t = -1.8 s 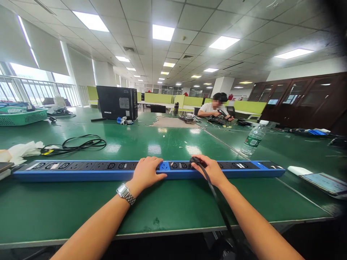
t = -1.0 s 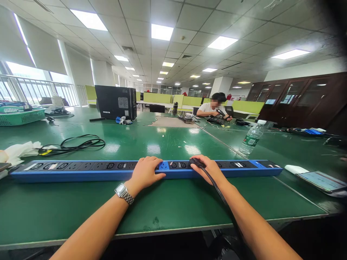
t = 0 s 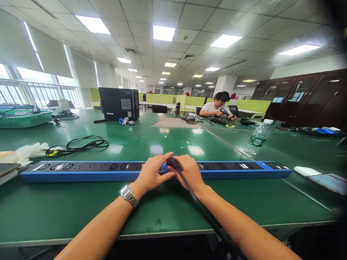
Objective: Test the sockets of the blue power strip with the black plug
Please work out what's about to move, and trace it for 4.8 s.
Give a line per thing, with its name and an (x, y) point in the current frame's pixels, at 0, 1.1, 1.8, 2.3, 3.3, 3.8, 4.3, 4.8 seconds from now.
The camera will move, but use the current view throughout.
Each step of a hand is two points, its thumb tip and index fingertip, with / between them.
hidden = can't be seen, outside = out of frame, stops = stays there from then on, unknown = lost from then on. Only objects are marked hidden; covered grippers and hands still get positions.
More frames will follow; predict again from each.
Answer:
black plug with thick cord: (173, 162) (134, 164) (134, 165) (144, 159) (168, 162) (202, 160) (198, 161) (198, 162)
left hand: (172, 172)/(172, 154) (138, 167)/(139, 162) (138, 167)/(137, 161) (150, 161)/(148, 156) (167, 173)/(165, 153) (170, 174)/(165, 154) (170, 174)/(167, 158) (170, 174)/(168, 160)
right hand: (170, 165)/(171, 160) (166, 173)/(169, 160) (165, 175)/(168, 160) (200, 148)/(199, 153) (165, 161)/(167, 159) (200, 155)/(198, 157) (194, 162)/(191, 160) (193, 164)/(191, 161)

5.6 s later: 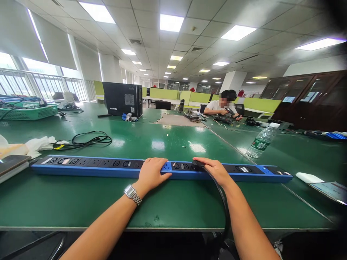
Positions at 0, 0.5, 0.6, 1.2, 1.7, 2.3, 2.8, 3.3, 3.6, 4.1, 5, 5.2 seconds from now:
black plug with thick cord: (197, 164) (197, 165) (197, 165) (199, 164) (175, 168) (128, 149) (133, 162) (135, 164) (135, 164) (136, 162) (166, 163) (166, 163)
left hand: (170, 173)/(169, 162) (170, 173)/(169, 163) (170, 173)/(169, 163) (170, 174)/(169, 163) (175, 176)/(174, 161) (132, 150)/(130, 144) (136, 164)/(137, 157) (138, 166)/(139, 159) (139, 166)/(140, 158) (139, 164)/(138, 157) (168, 166)/(168, 161) (168, 167)/(169, 162)
right hand: (202, 165)/(193, 160) (197, 162)/(193, 162) (200, 161)/(194, 161) (196, 168)/(193, 160) (176, 173)/(173, 164) (184, 164)/(181, 164) (183, 165)/(181, 166) stops

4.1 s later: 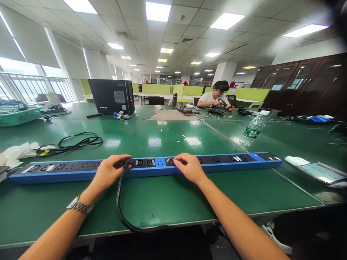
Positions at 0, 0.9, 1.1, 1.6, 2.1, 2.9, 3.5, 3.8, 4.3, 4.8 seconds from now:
black plug with thick cord: (127, 162) (159, 160) (159, 160) (159, 160) (165, 160) (195, 154) (193, 157) (191, 157) (192, 157) (192, 160)
left hand: (130, 164)/(129, 156) (161, 163)/(161, 158) (161, 164)/(162, 159) (159, 164)/(161, 152) (164, 163)/(164, 156) (168, 168)/(170, 158) (166, 166)/(169, 161) stops
right hand: (176, 161)/(174, 163) (175, 161)/(174, 163) (175, 161)/(173, 162) (175, 160)/(173, 161) (167, 171)/(168, 157) (199, 147)/(195, 149) (195, 153)/(193, 157) (192, 155)/(191, 158) (194, 154)/(193, 157) (191, 159)/(191, 159)

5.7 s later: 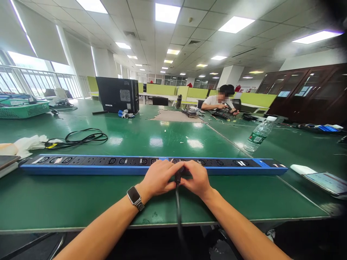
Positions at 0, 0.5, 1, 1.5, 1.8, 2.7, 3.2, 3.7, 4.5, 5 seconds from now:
black plug with thick cord: (179, 173) (131, 155) (133, 159) (163, 156) (162, 158) (178, 167) (194, 158) (198, 157) (196, 157) (195, 160)
left hand: (182, 180)/(183, 164) (135, 156)/(136, 148) (136, 161)/(138, 154) (165, 158)/(167, 151) (165, 161)/(168, 154) (179, 172)/(180, 161) (170, 165)/(171, 157) (169, 164)/(170, 159) (169, 164)/(171, 162) (169, 164)/(171, 163)
right hand: (178, 173)/(178, 164) (181, 166)/(182, 163) (183, 165)/(181, 168) (186, 162)/(184, 165) (184, 162)/(183, 166) (178, 169)/(179, 163) (192, 157)/(192, 154) (200, 156)/(199, 154) (197, 157)/(196, 155) (195, 159)/(194, 159)

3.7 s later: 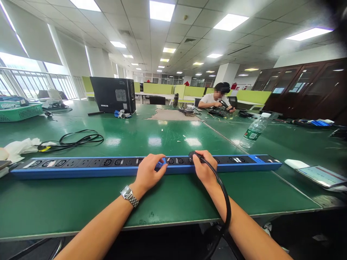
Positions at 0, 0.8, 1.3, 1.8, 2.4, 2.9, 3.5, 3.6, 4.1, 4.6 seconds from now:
black plug with thick cord: (194, 155) (192, 156) (191, 158) (192, 158) (197, 156) (173, 173) (119, 153) (125, 156) (126, 161) (135, 152)
left hand: (165, 164)/(166, 159) (165, 164)/(167, 161) (165, 164)/(166, 163) (165, 164)/(166, 163) (165, 165)/(167, 162) (177, 175)/(175, 169) (124, 154)/(122, 146) (126, 157)/(126, 148) (132, 162)/(135, 154) (140, 156)/(140, 147)
right hand: (196, 155)/(195, 153) (193, 156)/(192, 154) (191, 158)/(190, 158) (188, 158)/(190, 155) (189, 156)/(191, 155) (173, 172)/(172, 167) (173, 167)/(174, 165) stops

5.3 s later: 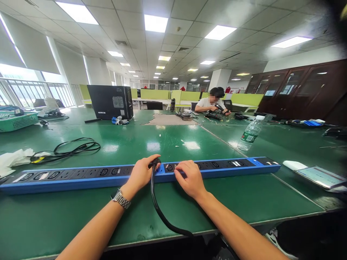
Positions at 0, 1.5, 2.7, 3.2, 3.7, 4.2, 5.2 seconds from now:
black plug with thick cord: (155, 162) (196, 163) (191, 164) (190, 165) (200, 163) (173, 153) (146, 163)
left hand: (159, 164)/(160, 156) (163, 168)/(164, 167) (153, 165)/(148, 168) (153, 165)/(149, 167) (153, 166)/(148, 168) (153, 166)/(148, 168) (148, 162)/(148, 154)
right hand: (176, 170)/(176, 172) (191, 159)/(191, 159) (187, 162)/(185, 162) (183, 162)/(184, 162) (194, 154)/(192, 160) (163, 146)/(164, 156) (144, 172)/(151, 148)

